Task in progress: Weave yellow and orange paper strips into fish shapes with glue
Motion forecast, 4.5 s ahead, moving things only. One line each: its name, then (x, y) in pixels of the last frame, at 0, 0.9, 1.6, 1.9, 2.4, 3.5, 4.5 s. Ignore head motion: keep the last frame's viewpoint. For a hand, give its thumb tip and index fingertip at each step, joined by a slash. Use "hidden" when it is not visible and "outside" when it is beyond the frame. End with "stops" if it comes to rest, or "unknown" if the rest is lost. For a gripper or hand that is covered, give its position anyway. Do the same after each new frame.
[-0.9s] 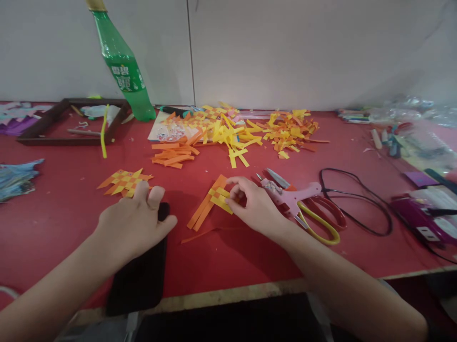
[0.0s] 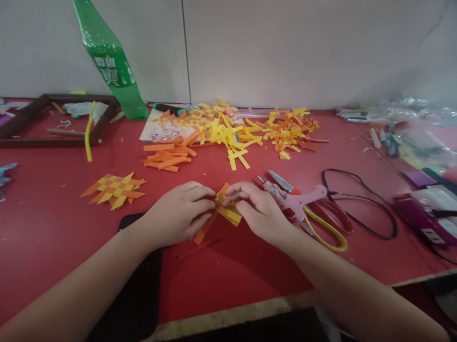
single orange paper strip: (202, 247) (202, 247) (202, 247) (202, 247) (202, 247) (202, 247) (222, 228)
left hand: (210, 212)/(213, 211) (213, 215)/(215, 214) (209, 213)/(213, 207) (209, 213)/(213, 208) (212, 214)/(213, 211) (209, 214)/(217, 207) (214, 223)/(213, 217)
right hand: (238, 202)/(227, 197) (230, 201)/(225, 201) (231, 201)/(220, 194) (228, 200)/(219, 196) (225, 199)/(220, 197) (223, 237)/(226, 222) (228, 211)/(224, 213)

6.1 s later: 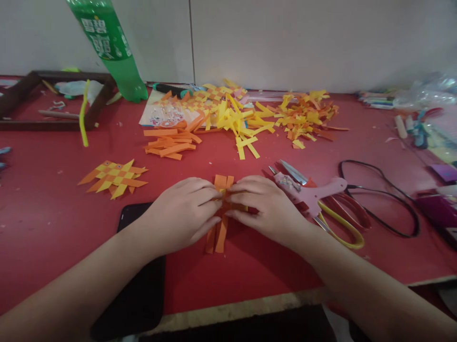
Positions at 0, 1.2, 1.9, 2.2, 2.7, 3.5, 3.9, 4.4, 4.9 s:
left hand: (220, 216)/(219, 207) (221, 216)/(220, 207) (221, 217)/(221, 211) (221, 216)/(221, 210) (221, 215)/(221, 209) (219, 216)/(221, 211) (221, 218)/(222, 216) (223, 224)/(220, 213) (215, 213)/(221, 212)
right hand: (228, 209)/(225, 203) (228, 209)/(229, 205) (228, 209)/(229, 204) (229, 207)/(228, 205) (230, 208)/(228, 207) (231, 215)/(227, 205) (232, 217)/(228, 205) (226, 223)/(228, 206) (243, 216)/(235, 193)

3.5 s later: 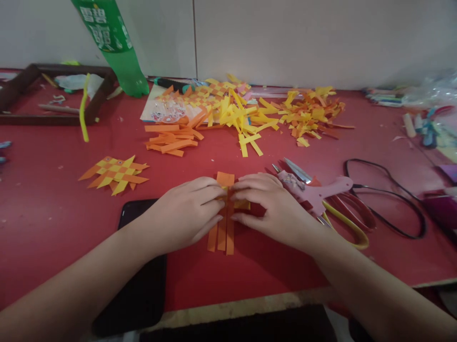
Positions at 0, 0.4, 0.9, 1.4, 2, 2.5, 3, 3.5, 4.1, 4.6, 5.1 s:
pink hot glue gun: (313, 194) (313, 194) (313, 194) (313, 194) (306, 194) (290, 182) (274, 189) (270, 186) (270, 185) (275, 183) (279, 182)
right hand: (232, 213)/(228, 203) (234, 215)/(230, 203) (228, 221)/(230, 204) (245, 214)/(238, 191) (326, 194)/(308, 178) (307, 191)/(280, 195) (290, 198)/(252, 199) (289, 193)/(250, 200) (291, 193)/(252, 201) unknown

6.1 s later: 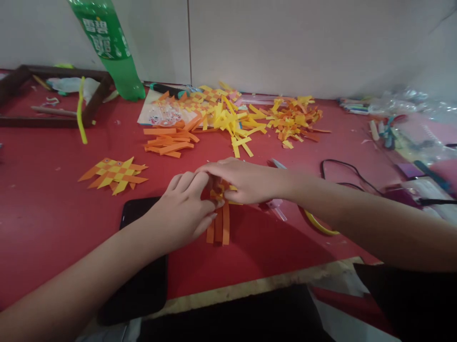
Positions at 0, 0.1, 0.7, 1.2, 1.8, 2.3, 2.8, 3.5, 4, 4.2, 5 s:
woven yellow and orange paper piece: (220, 198) (221, 198) (221, 199) (222, 199) (220, 199) (221, 198) (231, 193) (231, 201) (228, 201) (226, 202) (228, 205)
single orange paper strip: (226, 213) (227, 213) (226, 212) (226, 212) (226, 212) (226, 210) (237, 205) (233, 219) (236, 222) (237, 223) (239, 226)
left hand: (211, 210)/(214, 208) (212, 211)/(214, 209) (220, 218)/(213, 214) (218, 220)/(218, 210) (218, 221)/(218, 210) (214, 186)/(210, 183) (230, 193)/(218, 176) (242, 208)/(231, 178) (240, 205)/(239, 196) (233, 203)/(236, 196) (235, 193)/(210, 209)
right hand: (223, 192)/(203, 185) (227, 190)/(207, 186) (235, 195)/(230, 200) (233, 200)/(228, 199) (235, 193)/(235, 204) (239, 190)/(231, 202) (252, 181)/(247, 171) (244, 189)/(245, 187) (246, 197)/(242, 201) (243, 199)/(240, 201) (243, 207)/(238, 209)

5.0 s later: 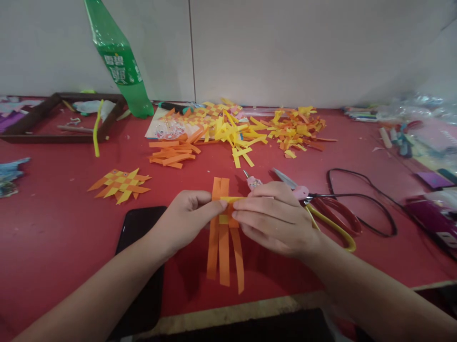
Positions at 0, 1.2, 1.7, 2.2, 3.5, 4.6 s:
woven yellow and orange paper piece: (225, 216) (231, 216) (230, 215) (220, 198) stops
single orange paper strip: (236, 238) (249, 240) (243, 236) (228, 217) (224, 218) (222, 219)
pink hot glue gun: (278, 195) (278, 195) (278, 195) (278, 195) (283, 207) (286, 206)
right hand: (240, 218)/(235, 221) (241, 201)/(238, 205) (299, 156)/(294, 177) unknown

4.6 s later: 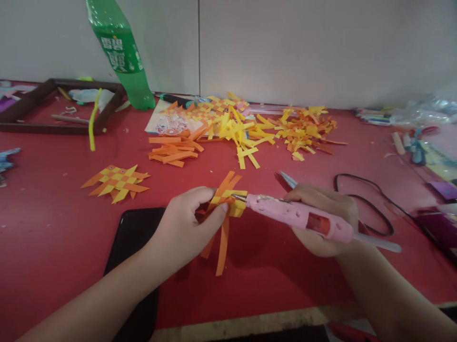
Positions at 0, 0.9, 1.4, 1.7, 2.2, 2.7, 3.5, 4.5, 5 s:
woven yellow and orange paper piece: (226, 206) (228, 208) (239, 226) (239, 228) (242, 230) (240, 236) (241, 225) (239, 214) (238, 210)
single orange paper strip: (225, 226) (229, 228) (239, 245) (238, 247) (240, 248) (240, 257) (247, 240) hidden hidden
pink hot glue gun: (297, 217) (272, 206) (260, 198) stops
left hand: (225, 204)/(209, 220) (220, 199)/(220, 217) (237, 219)/(226, 238) (238, 222)/(222, 239) (242, 224)/(222, 240) (247, 232)/(247, 231) (247, 218)/(247, 215) (236, 210)/(236, 216) (247, 218)/(247, 210)
right hand: (291, 211)/(289, 213) (290, 205)/(272, 193) (257, 224)/(259, 225) (258, 222)/(260, 226) (257, 219)/(262, 219) (250, 226)/(262, 221) (247, 247)/(255, 214) (262, 219)/(267, 214) (248, 238)/(239, 241)

